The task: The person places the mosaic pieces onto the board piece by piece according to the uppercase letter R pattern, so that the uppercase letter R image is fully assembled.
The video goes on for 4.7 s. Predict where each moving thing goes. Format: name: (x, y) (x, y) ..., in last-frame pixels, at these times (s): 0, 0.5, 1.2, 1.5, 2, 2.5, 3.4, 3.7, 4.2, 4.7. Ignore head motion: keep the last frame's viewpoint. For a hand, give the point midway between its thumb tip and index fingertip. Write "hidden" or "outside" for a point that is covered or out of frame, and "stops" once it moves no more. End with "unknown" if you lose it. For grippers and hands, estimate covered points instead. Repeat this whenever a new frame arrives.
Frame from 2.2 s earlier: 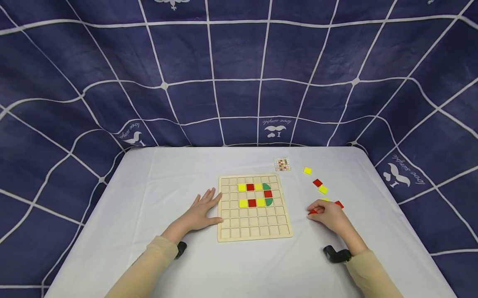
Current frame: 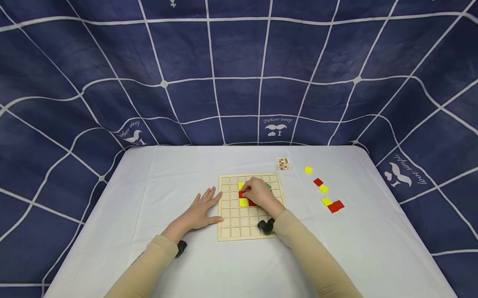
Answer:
red square tile: (318, 181) (318, 181) (318, 181) (317, 182) (318, 182) (316, 181) (279, 185) (263, 193) (248, 205) (244, 211)
right hand: (239, 195) (254, 185) (314, 180) (321, 183) (321, 185) (318, 185) (277, 188) (261, 197) (246, 208) (241, 213)

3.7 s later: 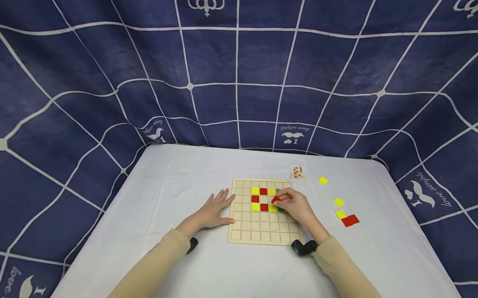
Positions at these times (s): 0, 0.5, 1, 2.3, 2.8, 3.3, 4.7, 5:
red square tile: (276, 199) (260, 210) (255, 215) stops
yellow square tile: (339, 202) (339, 202) (339, 202) (339, 202) (339, 202) hidden (327, 196) (300, 200)
right hand: (274, 203) (258, 213) (253, 217) (256, 217) (278, 204) (327, 195) (323, 198) (299, 201)

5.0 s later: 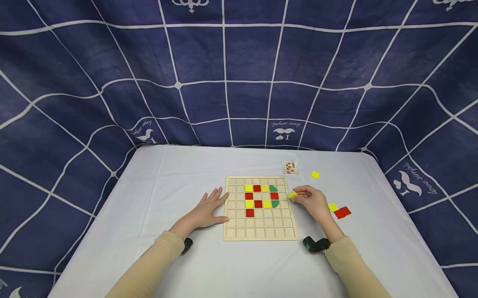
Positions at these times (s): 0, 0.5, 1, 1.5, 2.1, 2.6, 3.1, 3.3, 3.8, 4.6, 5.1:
yellow square tile: (293, 195) (257, 215) (250, 221) stops
red square tile: (346, 211) (346, 211) (346, 211) (346, 211) (346, 211) (345, 210) (345, 209) (346, 209) (336, 200) (259, 222) (251, 230)
right hand: (292, 196) (255, 215) (247, 222) (247, 224) (278, 204) (335, 201) (346, 211) (345, 212) (330, 203) (257, 224) (248, 232)

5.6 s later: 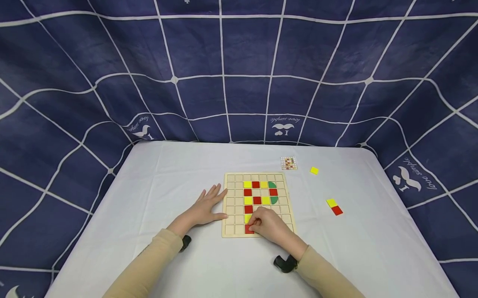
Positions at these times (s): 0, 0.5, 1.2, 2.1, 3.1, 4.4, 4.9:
yellow square tile: (332, 203) (332, 203) (331, 201) (327, 198) (259, 209) stops
right hand: (246, 231) (263, 214) (330, 202) (325, 201) (257, 211) (279, 201) (327, 197)

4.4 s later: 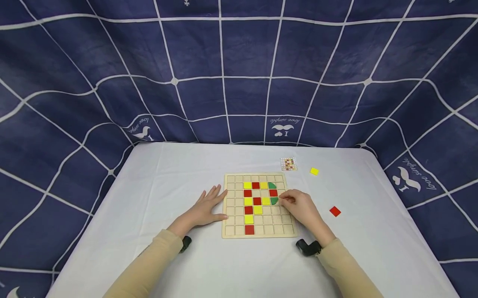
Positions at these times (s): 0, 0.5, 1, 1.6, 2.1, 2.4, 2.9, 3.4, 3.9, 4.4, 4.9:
red square tile: (335, 211) (335, 211) (334, 210) (335, 211) (322, 203) (299, 202) (274, 214) (268, 219) stops
right hand: (279, 202) (327, 197) (337, 210) (335, 213) (321, 208) (299, 205) (272, 217) (266, 221) (265, 220) (291, 189) (311, 172)

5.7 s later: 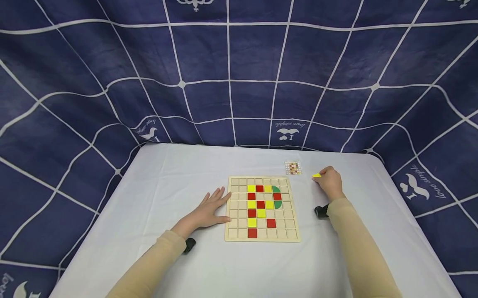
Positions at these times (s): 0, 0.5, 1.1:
yellow square tile: (317, 175) (310, 177) (282, 227)
right hand: (317, 179) (309, 182) (283, 228)

